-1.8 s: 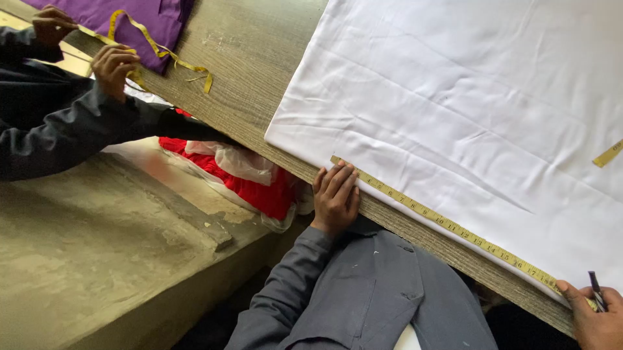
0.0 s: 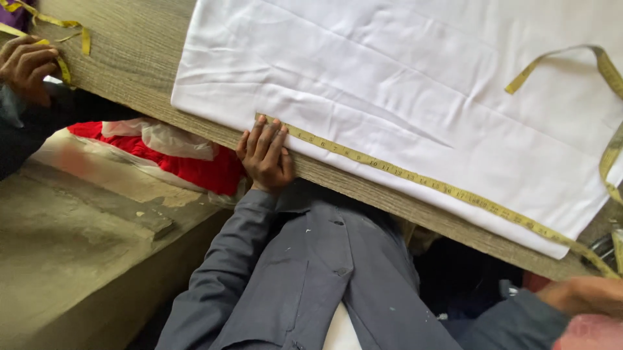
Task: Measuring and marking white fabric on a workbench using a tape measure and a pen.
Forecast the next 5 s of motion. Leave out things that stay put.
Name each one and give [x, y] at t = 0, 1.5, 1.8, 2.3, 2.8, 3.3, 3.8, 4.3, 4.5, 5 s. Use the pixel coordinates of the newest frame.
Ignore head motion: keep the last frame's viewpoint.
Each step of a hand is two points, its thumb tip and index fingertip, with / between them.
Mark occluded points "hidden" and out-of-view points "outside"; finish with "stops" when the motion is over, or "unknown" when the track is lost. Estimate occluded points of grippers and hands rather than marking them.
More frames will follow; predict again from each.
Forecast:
yellow tape measure: [496, 210] [544, 226] [541, 231] [541, 229] [538, 225] [534, 221] [539, 224] [537, 224] stops

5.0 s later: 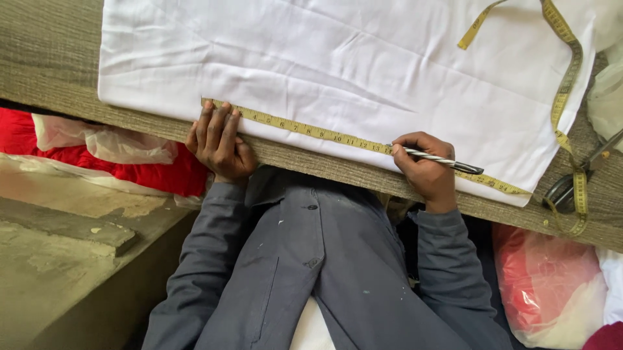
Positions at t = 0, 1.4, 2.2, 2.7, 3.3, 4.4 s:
yellow tape measure: [494, 184] [502, 168] [512, 182] [448, 149] [546, 152] [561, 192]
black and white striped pen: [436, 158] [433, 151] [410, 147] [471, 162] [570, 177] [589, 186]
left hand: [236, 136]/[240, 109] [236, 131]/[239, 104] [245, 134]/[245, 106] [353, 155]/[344, 138] [432, 181]/[432, 167] [439, 177]/[442, 162]
right hand: [395, 143]/[394, 143] [393, 138]/[392, 138] [402, 152]/[414, 139] [469, 178]/[477, 167] [557, 189]/[550, 182] [588, 195]/[588, 203]

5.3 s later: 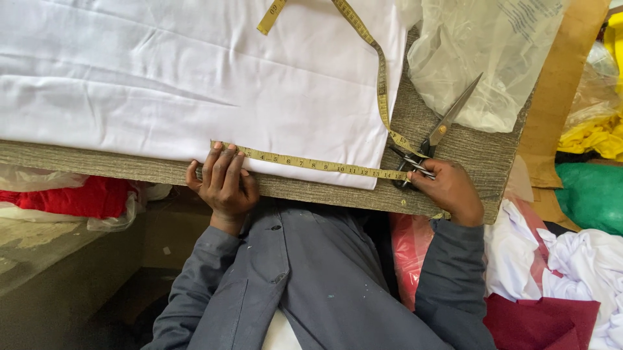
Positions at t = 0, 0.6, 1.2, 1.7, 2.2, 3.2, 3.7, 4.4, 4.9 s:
yellow tape measure: [375, 173] [371, 172] [369, 176] [365, 174] [367, 176] [284, 95] outside outside outside
black and white striped pen: [413, 162] [417, 164] [419, 166] [422, 162] [425, 152] [452, 75] outside outside outside
left hand: [242, 170]/[246, 153] [237, 172]/[240, 154] [230, 179]/[234, 160] [223, 185]/[227, 164] [222, 183]/[221, 164] [36, 75]/[35, 75] outside outside outside
right hand: [410, 174]/[419, 181] [408, 173]/[419, 184] [411, 177]/[425, 186] [413, 171]/[423, 183] [418, 157]/[424, 178] [429, 100]/[418, 104] unknown

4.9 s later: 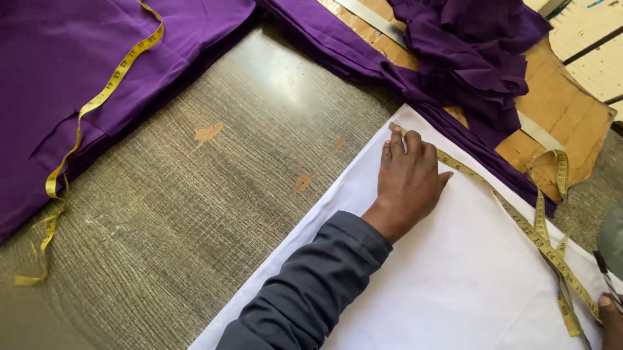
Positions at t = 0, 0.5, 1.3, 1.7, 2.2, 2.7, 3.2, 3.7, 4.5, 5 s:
yellow tape measure: [535, 233] [543, 244] [569, 254] [561, 244] [550, 239] [563, 248] stops
black and white striped pen: [619, 294] outside [565, 234] [509, 191] [520, 195] [529, 200] [531, 199] [527, 198] stops
left hand: [449, 175]/[422, 146] [427, 173]/[419, 154] [424, 185]/[427, 153] [427, 194]/[425, 152] [425, 192]/[423, 154] [425, 191]/[425, 155] [431, 198]/[425, 154] [431, 198]/[426, 154] [430, 196]/[425, 156] [428, 193]/[425, 157]

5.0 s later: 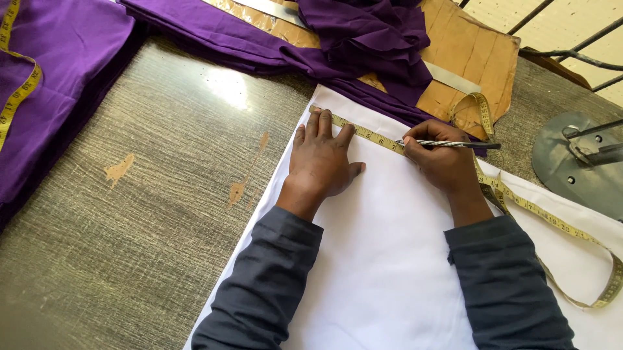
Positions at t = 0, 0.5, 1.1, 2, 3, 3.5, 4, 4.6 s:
yellow tape measure: [494, 185] [496, 184] [501, 185] [509, 184] [510, 188] [612, 220] outside outside
black and white striped pen: [450, 144] [448, 141] [460, 136] [545, 224] [526, 213] outside outside outside
left hand: [362, 166]/[351, 130] [362, 165]/[350, 132] [365, 166]/[352, 130] [428, 210]/[426, 165] [436, 208]/[432, 164] [438, 207]/[434, 164] [440, 208]/[437, 164] [439, 212]/[437, 167]
right hand: [406, 139]/[406, 137] [407, 136]/[406, 136] [417, 127]/[418, 130] [530, 192]/[526, 174] [509, 199]/[521, 181] outside unknown

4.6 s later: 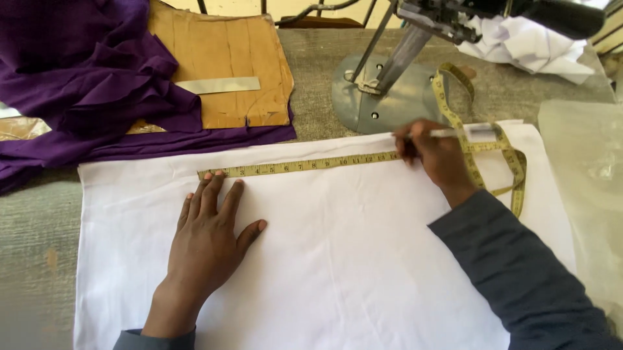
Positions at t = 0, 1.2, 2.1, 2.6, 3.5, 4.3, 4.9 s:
yellow tape measure: [469, 148] [490, 147] [492, 147] [489, 147] [387, 159] [530, 315] [618, 318]
black and white striped pen: [446, 132] [445, 144] [443, 142] [440, 141] [437, 157] outside outside
left hand: [263, 222]/[239, 182] [269, 225]/[244, 182] [270, 224]/[246, 183] [270, 224]/[244, 182] [246, 209]/[238, 183] outside outside
right hand: [419, 124]/[396, 135] [402, 150]/[401, 151] [402, 148]/[401, 150] [400, 148]/[399, 149] [411, 135]/[402, 126] outside outside

